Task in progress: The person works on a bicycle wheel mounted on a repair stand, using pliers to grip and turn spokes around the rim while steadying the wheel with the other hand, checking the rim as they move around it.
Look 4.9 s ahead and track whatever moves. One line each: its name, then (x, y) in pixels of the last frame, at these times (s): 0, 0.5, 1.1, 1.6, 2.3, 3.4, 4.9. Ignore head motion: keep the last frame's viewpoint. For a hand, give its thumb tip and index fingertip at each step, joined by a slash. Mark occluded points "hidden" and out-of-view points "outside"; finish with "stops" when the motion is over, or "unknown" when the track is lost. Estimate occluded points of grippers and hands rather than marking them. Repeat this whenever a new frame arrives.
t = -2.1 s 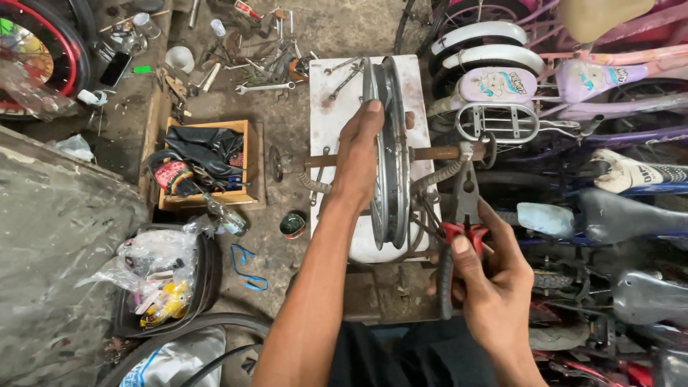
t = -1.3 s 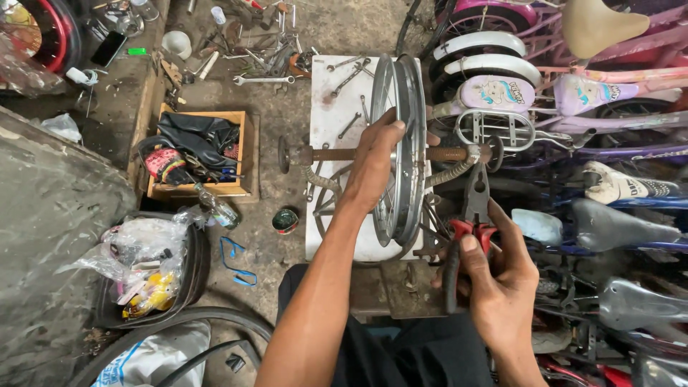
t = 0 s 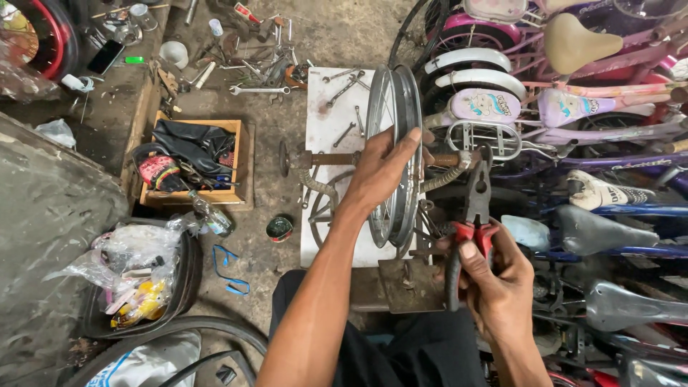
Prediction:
red-handled pliers: (475, 228) (460, 233) (462, 252) (445, 249) (445, 248) (430, 256) (513, 269)
small spoked bicycle wheel: (396, 157) (403, 161) (402, 158) (403, 154) (403, 155) (403, 156) (412, 154)
left hand: (418, 131)/(429, 142) (429, 83)/(393, 66) (438, 105)/(406, 68) (442, 104)/(416, 71) (442, 103)/(416, 72) (437, 103)/(413, 75) (437, 214)/(393, 172)
right hand: (468, 243)/(464, 222) (457, 253)/(459, 213) (473, 277)/(455, 249) (461, 267)/(439, 243) (459, 260)/(438, 249) (441, 269)/(419, 251) (509, 279)/(497, 259)

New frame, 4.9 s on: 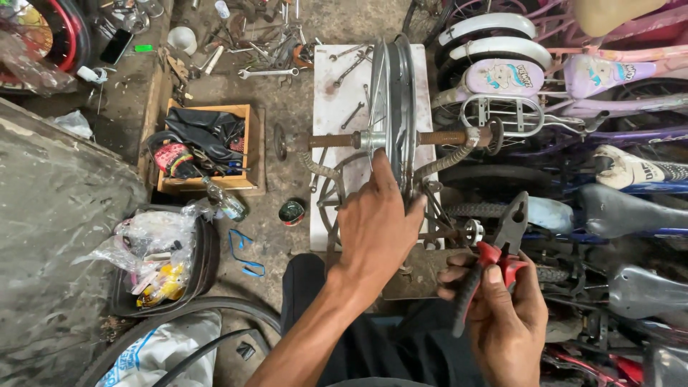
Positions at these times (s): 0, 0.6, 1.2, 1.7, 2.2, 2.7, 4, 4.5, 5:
red-handled pliers: (500, 258) (451, 262) (426, 249) (428, 250) (423, 248) (423, 249) (426, 232) (430, 237) (433, 241)
left hand: (421, 201)/(375, 157) (403, 171)/(389, 188) (399, 172)/(391, 190) (400, 173)/(392, 190) (400, 172)/(390, 191) (399, 171)/(392, 184) outside/(531, 338) outside/(524, 344) (527, 376)/(517, 330)
right hand: (495, 269)/(484, 248) (465, 284)/(439, 253) (440, 267)/(423, 244) (440, 269)/(419, 243) (430, 269)/(402, 251) (431, 269)/(404, 251) (456, 367)/(432, 364) unknown

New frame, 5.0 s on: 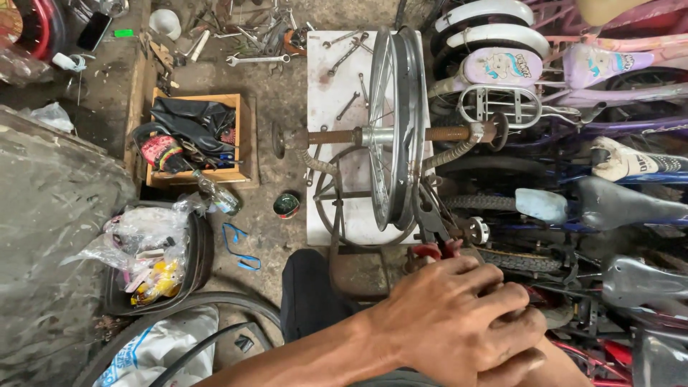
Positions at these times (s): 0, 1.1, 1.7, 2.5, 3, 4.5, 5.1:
red-handled pliers: (434, 235) (448, 252) (452, 250) (438, 231) (434, 233) (435, 227) (430, 227)
left hand: (540, 371)/(528, 326) (391, 156)/(387, 138) (395, 139)/(407, 132) (399, 155)/(402, 141) (397, 159)/(402, 145) (395, 162)/(397, 139) (397, 163)/(402, 142)
right hand: (479, 385)/(454, 355) (458, 263)/(417, 249) (465, 259)/(426, 251) (443, 257)/(405, 227) (442, 262)/(401, 229) (451, 226)/(415, 233) (443, 228)/(411, 235)

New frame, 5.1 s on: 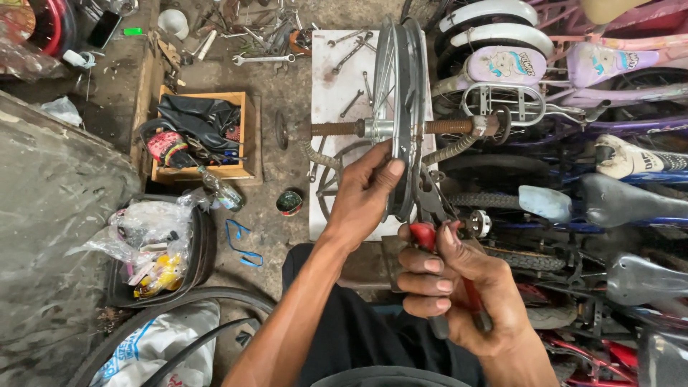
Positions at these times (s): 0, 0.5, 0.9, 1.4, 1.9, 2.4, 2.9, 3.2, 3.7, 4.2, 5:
red-handled pliers: (436, 228) (444, 251) (446, 244) (441, 246) (443, 250) (444, 248) (443, 243) (437, 244) (431, 244) (437, 245) (399, 231)
left hand: (404, 162)/(408, 141) (404, 160)/(407, 141) (407, 109)/(402, 136) (404, 111)/(403, 100) (409, 141)/(385, 96) (403, 139)/(386, 99) (404, 142)/(387, 106) (405, 141)/(389, 106) (407, 142)/(389, 99) (392, 155)/(401, 155) (394, 163)/(398, 165)
right hand: (450, 229)/(416, 236) (465, 266)/(421, 252) (460, 260)/(418, 241) (450, 267)/(408, 245) (451, 273)/(412, 244) (451, 270)/(416, 243) (451, 266)/(409, 239) (450, 270)/(409, 242) (446, 262)/(407, 245) (445, 270)/(413, 246) (396, 256)/(370, 235)

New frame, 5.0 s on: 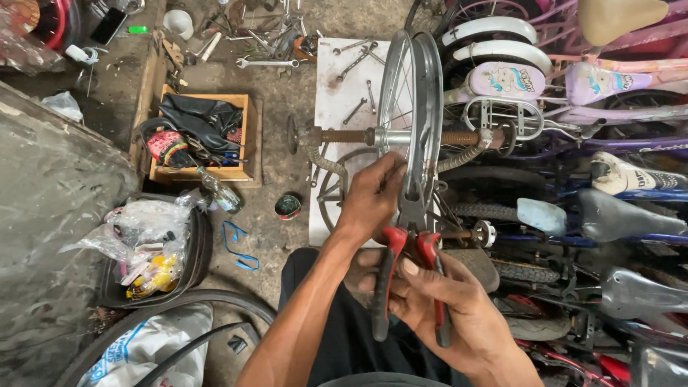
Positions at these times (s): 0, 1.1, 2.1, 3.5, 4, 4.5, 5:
red-handled pliers: (412, 238) (391, 230) (395, 244) (415, 248) (421, 249) (425, 249) (427, 252)
left hand: (405, 172)/(408, 174) (402, 186)/(404, 177) (399, 182)/(416, 209) (404, 225)/(424, 192) (409, 225)/(425, 196) (400, 224)/(409, 180) (408, 227)/(423, 184)
right hand: (410, 262)/(381, 241) (390, 230)/(365, 225) (394, 234)/(373, 254) (411, 241)/(399, 266) (419, 245)/(409, 272) (427, 245)/(416, 270) (431, 249)/(420, 272)

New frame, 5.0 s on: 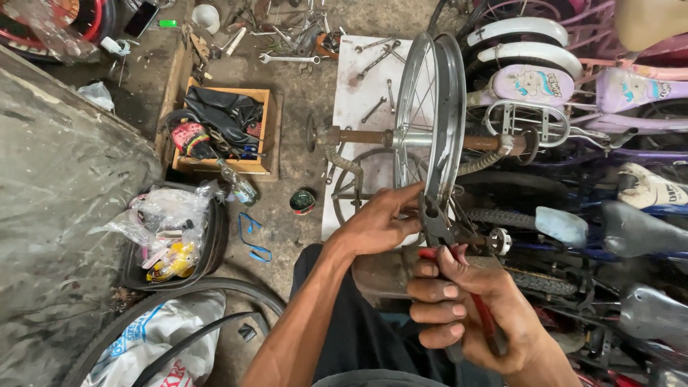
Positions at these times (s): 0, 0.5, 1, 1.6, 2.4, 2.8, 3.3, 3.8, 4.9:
red-handled pliers: (442, 253) (452, 252) (452, 257) (520, 264) (520, 275) (521, 280) stops
left hand: (423, 227)/(441, 184) (420, 225)/(437, 185) (416, 227)/(435, 193) (417, 201)/(427, 189) (413, 238)/(414, 193) (412, 230)/(415, 203) (415, 212)/(411, 205) (405, 232)/(404, 221) (384, 204)/(404, 190)
right hand: (447, 250)/(434, 272) (455, 249)/(443, 273) (462, 254)/(437, 278) (510, 267)/(479, 252) (510, 281)/(475, 259) (506, 284)/(475, 265) stops

